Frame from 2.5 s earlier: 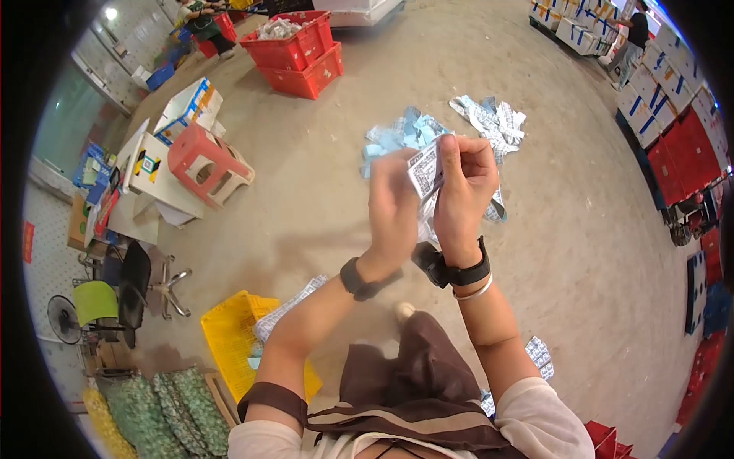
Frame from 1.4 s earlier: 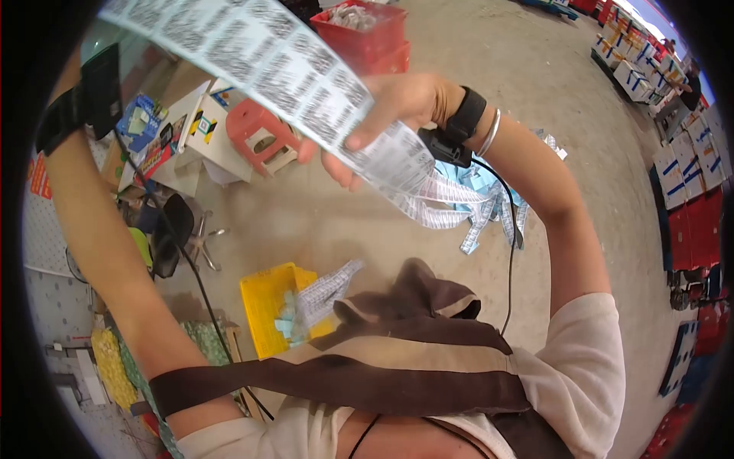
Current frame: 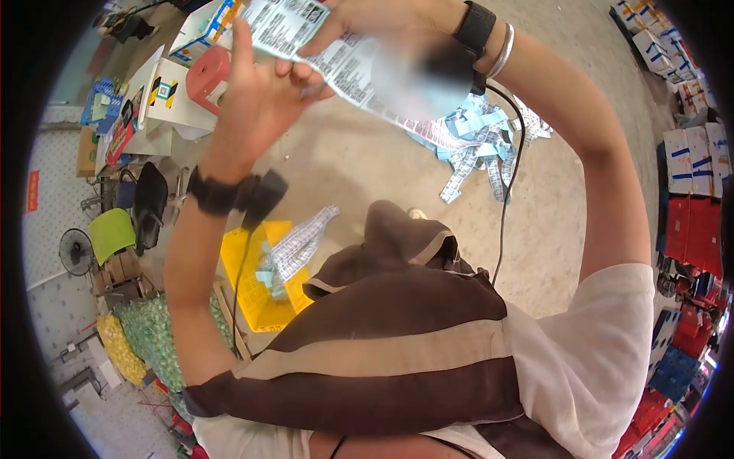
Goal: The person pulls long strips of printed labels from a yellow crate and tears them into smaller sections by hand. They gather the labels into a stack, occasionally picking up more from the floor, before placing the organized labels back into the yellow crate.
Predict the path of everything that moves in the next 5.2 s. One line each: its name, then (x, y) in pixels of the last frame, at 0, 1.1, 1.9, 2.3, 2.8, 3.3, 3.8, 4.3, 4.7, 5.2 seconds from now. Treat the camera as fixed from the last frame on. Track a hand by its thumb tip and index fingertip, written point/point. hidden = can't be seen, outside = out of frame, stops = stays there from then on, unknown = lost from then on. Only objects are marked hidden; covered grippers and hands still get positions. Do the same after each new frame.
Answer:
long printed label strips with blue backing: (350, 69) (326, 84) (265, 52) (287, 68) (269, 51) (233, 58) (216, 47) (216, 85) (323, 132) (305, 118)
left hand: (246, 33)/(315, 51) (218, 84)/(284, 103) (130, 69)/(176, 54) (232, 18)/(254, 8) outside unknown
right hand: (306, 52)/(284, 68) (310, 89)/(293, 102) (311, 108)/(302, 113) (317, 87)/(313, 57) (348, 58)/(345, 54) (357, 61)/(334, 53) (169, 50)/(142, 57) (287, 137)/(263, 137) (309, 132)/(297, 137) (345, 120)/(353, 119)

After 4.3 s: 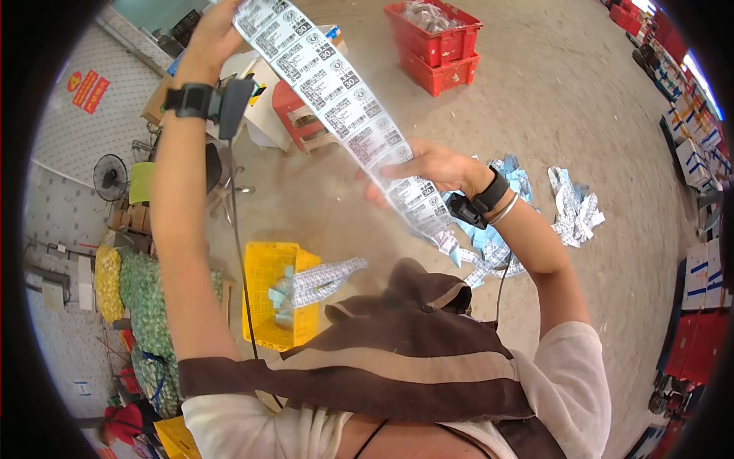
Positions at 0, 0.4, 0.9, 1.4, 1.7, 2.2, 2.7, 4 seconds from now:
long printed label strips with blue backing: (344, 109) (404, 181) (399, 164) (391, 134) (456, 157) (463, 174) (436, 148) (409, 164)
left hand: outside (382, 116)/(403, 116) (360, 97)/(373, 87) (340, 98)/(350, 85) (412, 161)/(420, 137) (426, 165)/(440, 165) (398, 166)/(401, 174) (393, 136)/(397, 125)
right hand: (384, 172)/(363, 165) (394, 177)/(381, 177) (425, 177)/(431, 179) (418, 167)/(418, 150) (443, 120)/(443, 126) (504, 64)/(480, 82) (530, 125)/(541, 120) (415, 161)/(411, 136)

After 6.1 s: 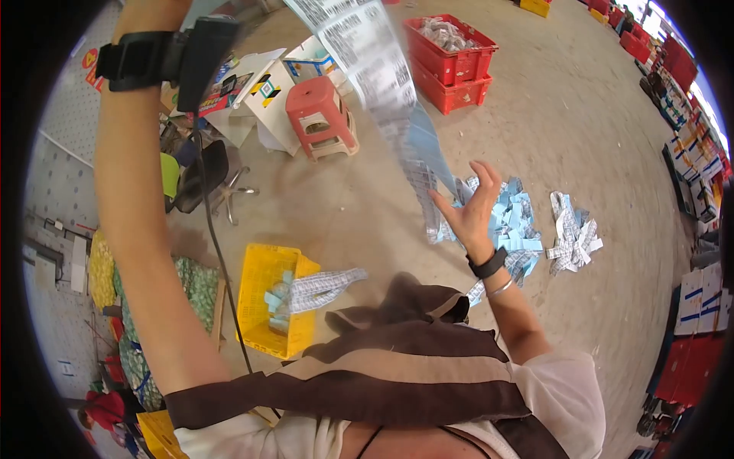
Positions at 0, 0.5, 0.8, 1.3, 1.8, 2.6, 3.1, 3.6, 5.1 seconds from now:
long printed label strips with blue backing: hidden hidden hidden (392, 59) (397, 106) (323, 156) (398, 186) (358, 146) (414, 133)

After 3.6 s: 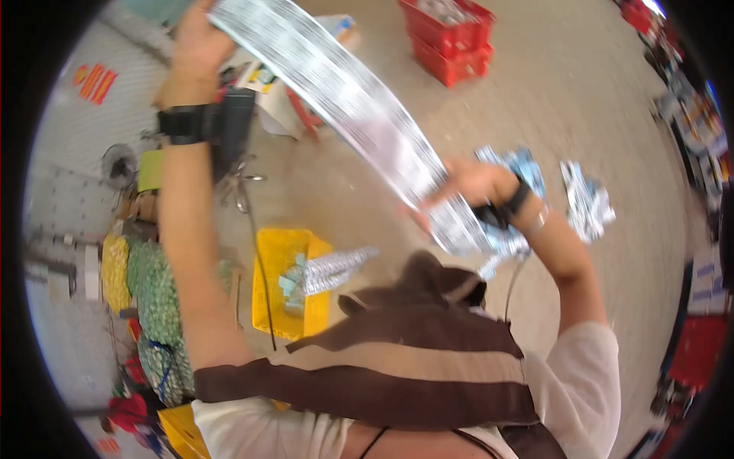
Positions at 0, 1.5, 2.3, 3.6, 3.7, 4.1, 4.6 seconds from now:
long printed label strips with blue backing: (356, 115) (412, 94) (399, 115) (418, 125) (410, 123) (439, 176) (422, 148)
left hand: outside outside (277, 63)/(324, 87) (386, 39)/(412, 41) (353, 20)/(379, 19) (394, 108)/(432, 123) (414, 113)/(428, 104)
right hand: (425, 213)/(405, 212) (413, 128)/(384, 113) (390, 126)/(366, 127) (424, 160)/(410, 156) (430, 175)/(416, 171) (418, 154)/(407, 155) (426, 171)/(423, 171)

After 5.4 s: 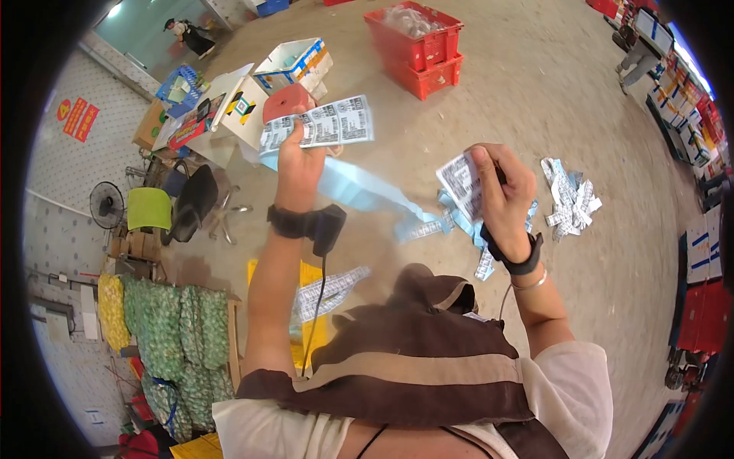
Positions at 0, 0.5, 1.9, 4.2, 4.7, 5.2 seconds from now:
long printed label strips with blue backing: (333, 129) (436, 154) (412, 149) (368, 195) (355, 151) (303, 150)
left hand: (300, 117)/(305, 107) (396, 152)/(390, 113) (429, 169)/(433, 117) (225, 167)/(261, 179) (253, 28)/(289, 7) unknown
right hand: (469, 156)/(468, 154) (431, 144)/(434, 144) (433, 116)/(441, 115) (334, 184)/(313, 192) (361, 176)/(328, 175) (359, 200)/(327, 203)

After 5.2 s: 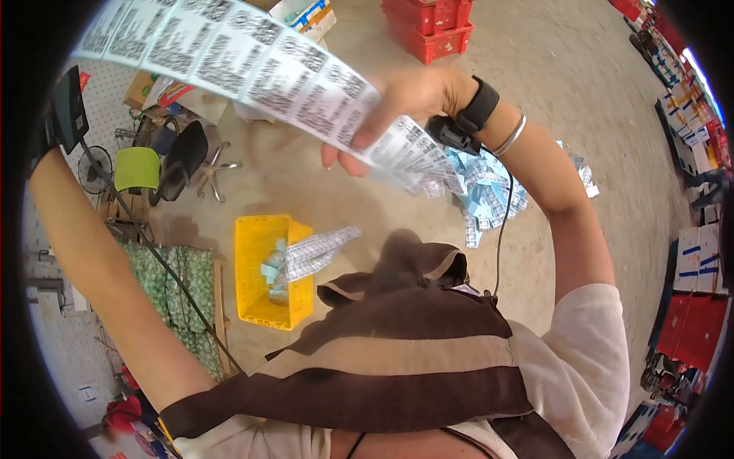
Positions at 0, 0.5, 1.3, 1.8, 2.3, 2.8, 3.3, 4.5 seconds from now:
long printed label strips with blue backing: (304, 92) (397, 133) (356, 58) (410, 134) (385, 73) (385, 55) (398, 55) (466, 115)
right hand: (365, 150)/(327, 153) (360, 109)/(340, 113) (416, 166)/(393, 161) (393, 117)/(372, 124) (424, 96)/(421, 86) (432, 75)/(427, 46) (391, 71)/(347, 61) (488, 157)/(481, 158)

